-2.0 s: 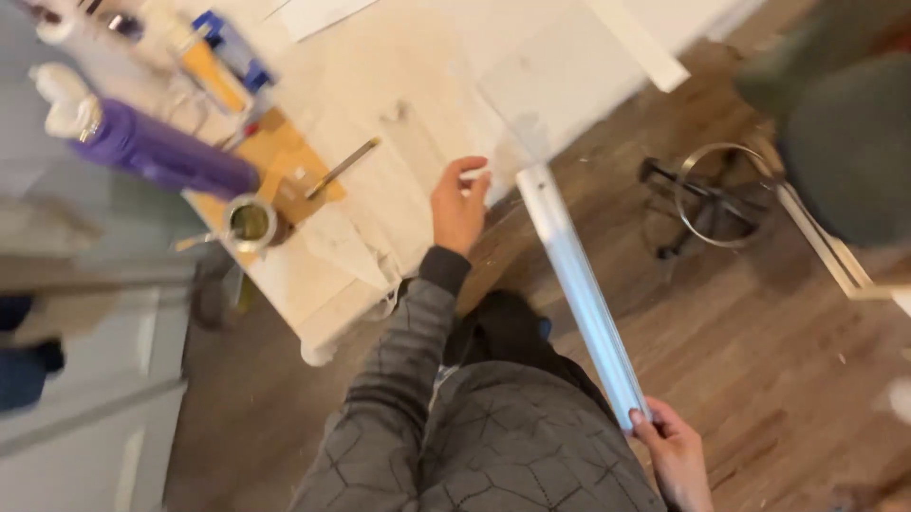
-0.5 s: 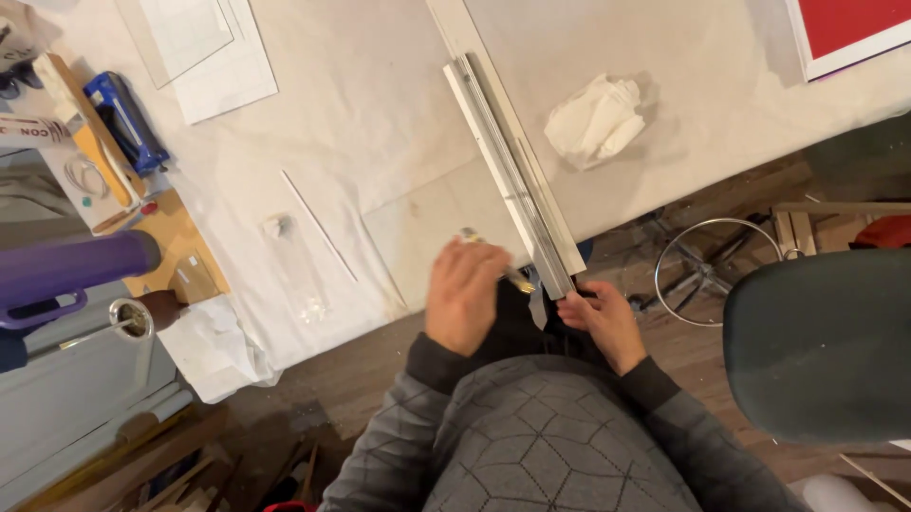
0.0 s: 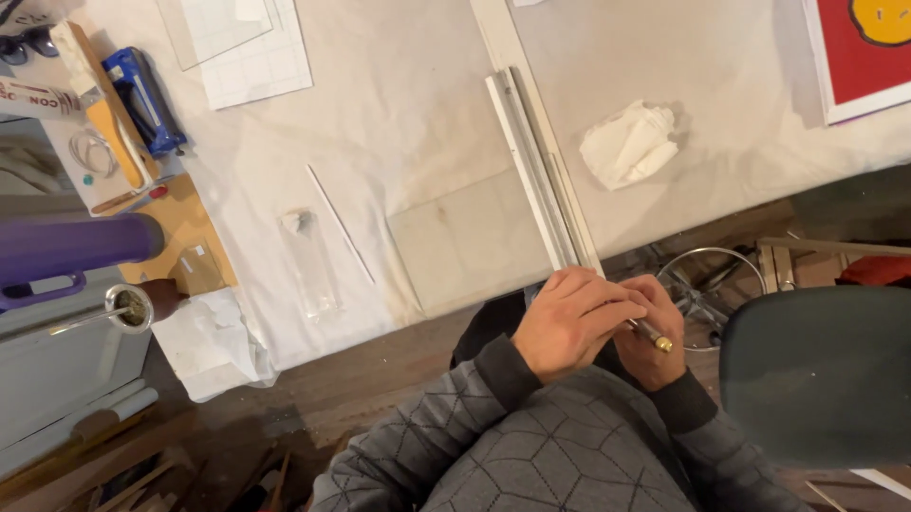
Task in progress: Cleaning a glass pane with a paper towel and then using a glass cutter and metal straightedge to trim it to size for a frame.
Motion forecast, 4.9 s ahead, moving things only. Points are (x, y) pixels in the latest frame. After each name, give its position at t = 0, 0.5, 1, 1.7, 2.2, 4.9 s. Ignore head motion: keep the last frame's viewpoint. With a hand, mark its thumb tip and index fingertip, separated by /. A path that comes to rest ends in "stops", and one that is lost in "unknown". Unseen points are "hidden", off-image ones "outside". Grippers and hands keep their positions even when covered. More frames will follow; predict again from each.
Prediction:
metal straightedge: (538, 192) (546, 175) (530, 169) (536, 161) (537, 168) (552, 174)
glass cutter with brass cap: (638, 324) (626, 191) (634, 93) (576, 104) (544, 90) (551, 111)
left hand: (620, 324)/(637, 304) (558, 232)/(548, 172) (552, 227)/(546, 167) (544, 235)/(528, 182) (580, 282)/(572, 278) (582, 274)/(578, 275)
right hand: (606, 307)/(610, 283) (610, 208)/(602, 212) (617, 109)/(601, 122) (570, 118)/(566, 134) (538, 78)/(535, 90) (618, 110)/(616, 111)

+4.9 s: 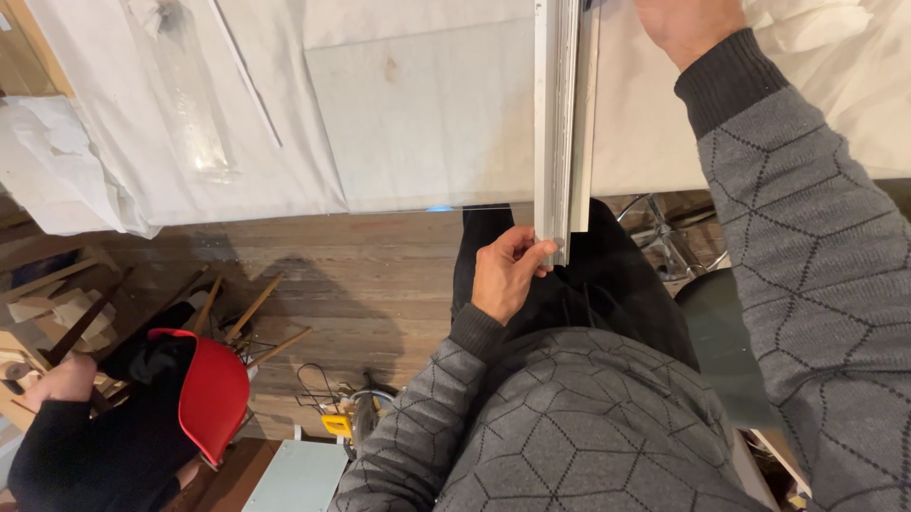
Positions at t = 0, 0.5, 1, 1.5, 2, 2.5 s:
metal straightedge: (557, 107) (559, 111) (555, 109) (549, 121) (550, 136) (550, 136)
glass cutter with brass cap: (588, 4) (591, 7) (594, 10) (595, 99) (668, 200) (619, 208)
left hand: (552, 242)/(548, 239) (554, 243)/(549, 241) (552, 239)/(548, 236) (548, 241)/(542, 237) (475, 231)/(478, 230) (492, 219)/(476, 175)

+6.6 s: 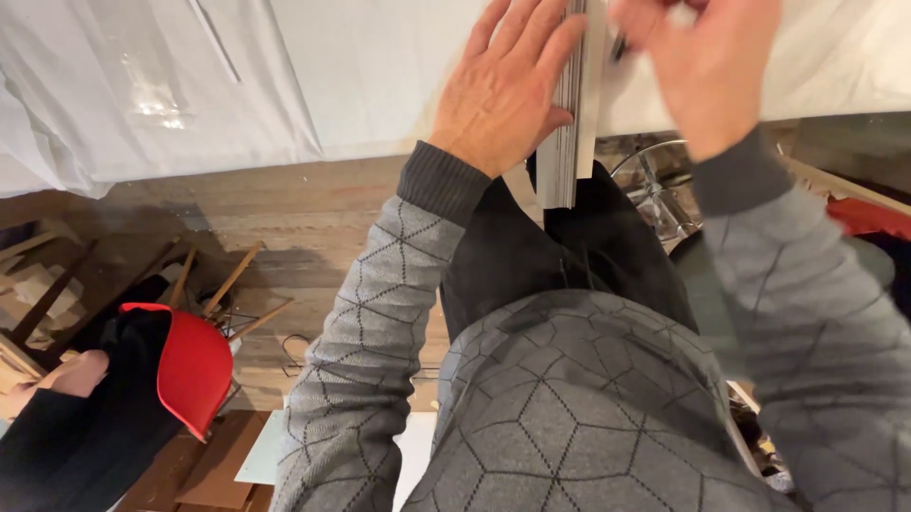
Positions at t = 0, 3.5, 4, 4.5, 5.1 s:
glass cutter with brass cap: (626, 31) hidden hidden (717, 1) (649, 190)
left hand: (569, 118)/(577, 20) (570, 125)/outside (570, 125)/outside (566, 135)/outside (567, 148)/outside

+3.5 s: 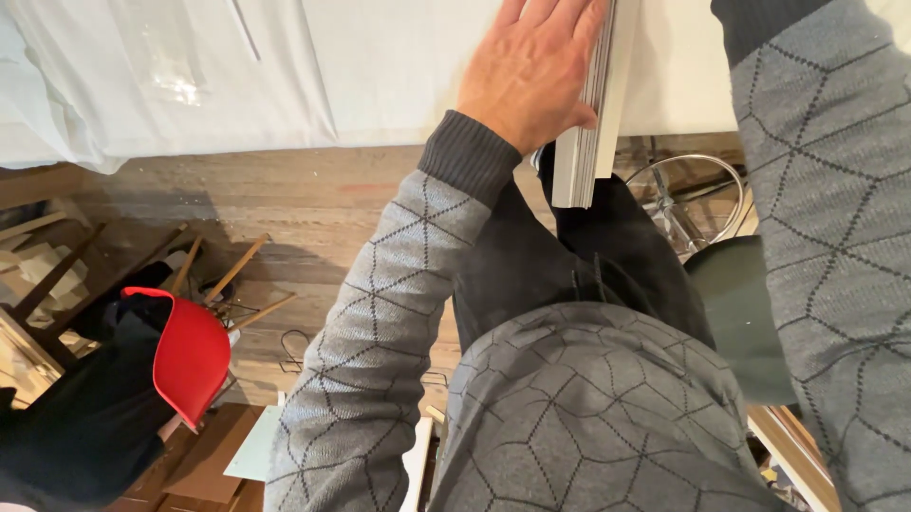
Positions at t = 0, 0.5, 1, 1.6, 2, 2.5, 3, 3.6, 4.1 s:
metal straightedge: (592, 71) (595, 72) (595, 67) (598, 65) (603, 63) stops
glass cutter with brass cap: hidden hidden outside (671, 186) (634, 195) (685, 23) hidden hidden (654, 162)
left hand: (593, 122)/outside (593, 122)/outside (587, 133)/outside (587, 147)/outside (591, 144)/outside (590, 145)/outside (591, 148)/outside stops

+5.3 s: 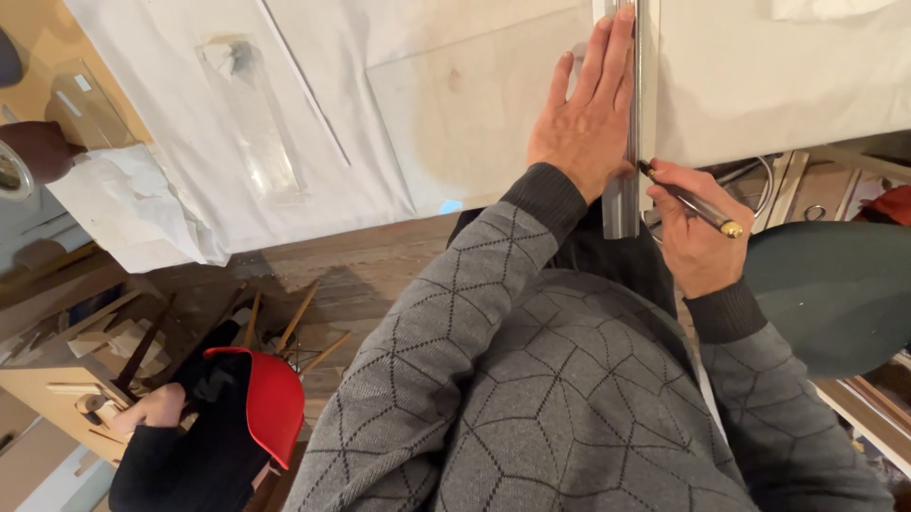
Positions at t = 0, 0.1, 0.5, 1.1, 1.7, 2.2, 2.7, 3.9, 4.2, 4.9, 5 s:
metal straightedge: (626, 88) (625, 89) (631, 87) (632, 82) (628, 84) (629, 92) (630, 111) (727, 58) (723, 46) (749, 22) (743, 24)
glass cutter with brass cap: (690, 201) (693, 175) hidden hidden outside (700, 85) (691, 241) (764, 156) (740, 80) (745, 64) (742, 72)
left hand: (630, 168)/(627, 34) (628, 169)/(627, 34) (628, 174)/(628, 35) (626, 174)/(627, 34) (628, 178)/(626, 43) (628, 184)/(629, 43) (631, 186)/(630, 52) (460, 219)/(420, 163) (452, 225)/(415, 171) (401, 204)/(363, 169) (344, 179)/(286, 154)
right hand: (653, 183)/(663, 174) (654, 161)/(663, 153) outside/(680, 3) outside outside (658, 88)/(663, 91) (655, 249)/(666, 246) (736, 194)/(761, 187) (718, 125)/(756, 120) (719, 203)/(723, 182) (718, 211)/(722, 188)

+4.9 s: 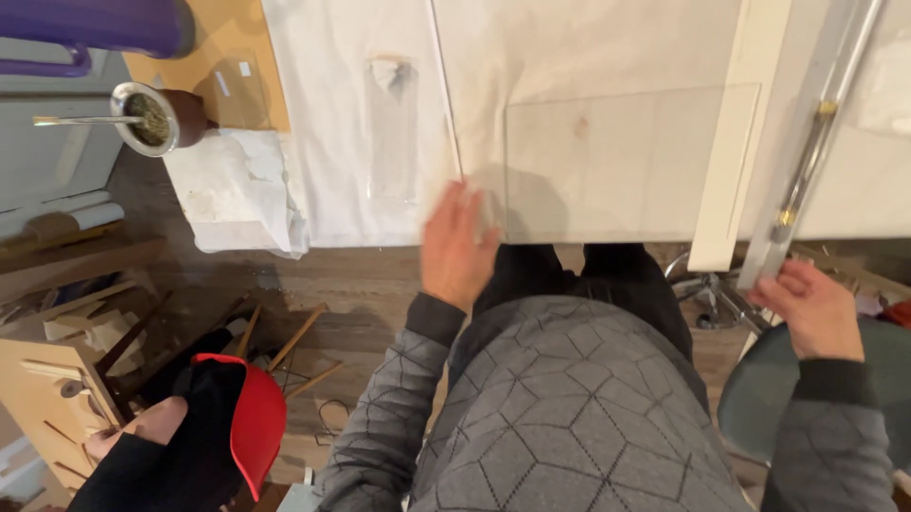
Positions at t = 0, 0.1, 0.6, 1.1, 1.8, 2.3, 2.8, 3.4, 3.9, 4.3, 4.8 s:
metal straightedge: (814, 135) (811, 135) (594, 83) (376, 116) (364, 121) stops
glass cutter with brass cap: (807, 168) (805, 174) (601, 103) (382, 137) (374, 156) stops
large crumpled paper towel: (885, 92) (885, 92) (885, 92) (885, 92) (885, 92) (902, 100) (776, 42) (339, 48) stops
clear plastic package: (391, 128) (391, 128) (298, 145) (310, 146) stops
small piece of white tissue: (270, 191) (270, 191) (270, 191) (270, 191) (270, 191) (270, 191) (270, 191) (299, 217) (548, 247) (754, 216) (745, 71)
left hand: (491, 226)/(469, 189) (442, 194)/(402, 161) (334, 189)/(286, 168) (426, 328)/(429, 313) (496, 296)/(490, 289) (545, 305)/(533, 299) (325, 269)/(311, 269) (297, 246)/(291, 237) (519, 262)/(536, 246) (660, 261)/(676, 240) (449, 177)/(436, 162)
right hand: (767, 283)/(769, 265) (766, 289)/(769, 270) (596, 244)/(600, 220) (405, 249)/(411, 230) (667, 216)/(660, 216) (910, 139)/outside (751, 64)/(749, 72) (308, 213)/(279, 150) (562, 234)/(540, 234) (768, 228)/(780, 208) (743, 83)/(759, 80)

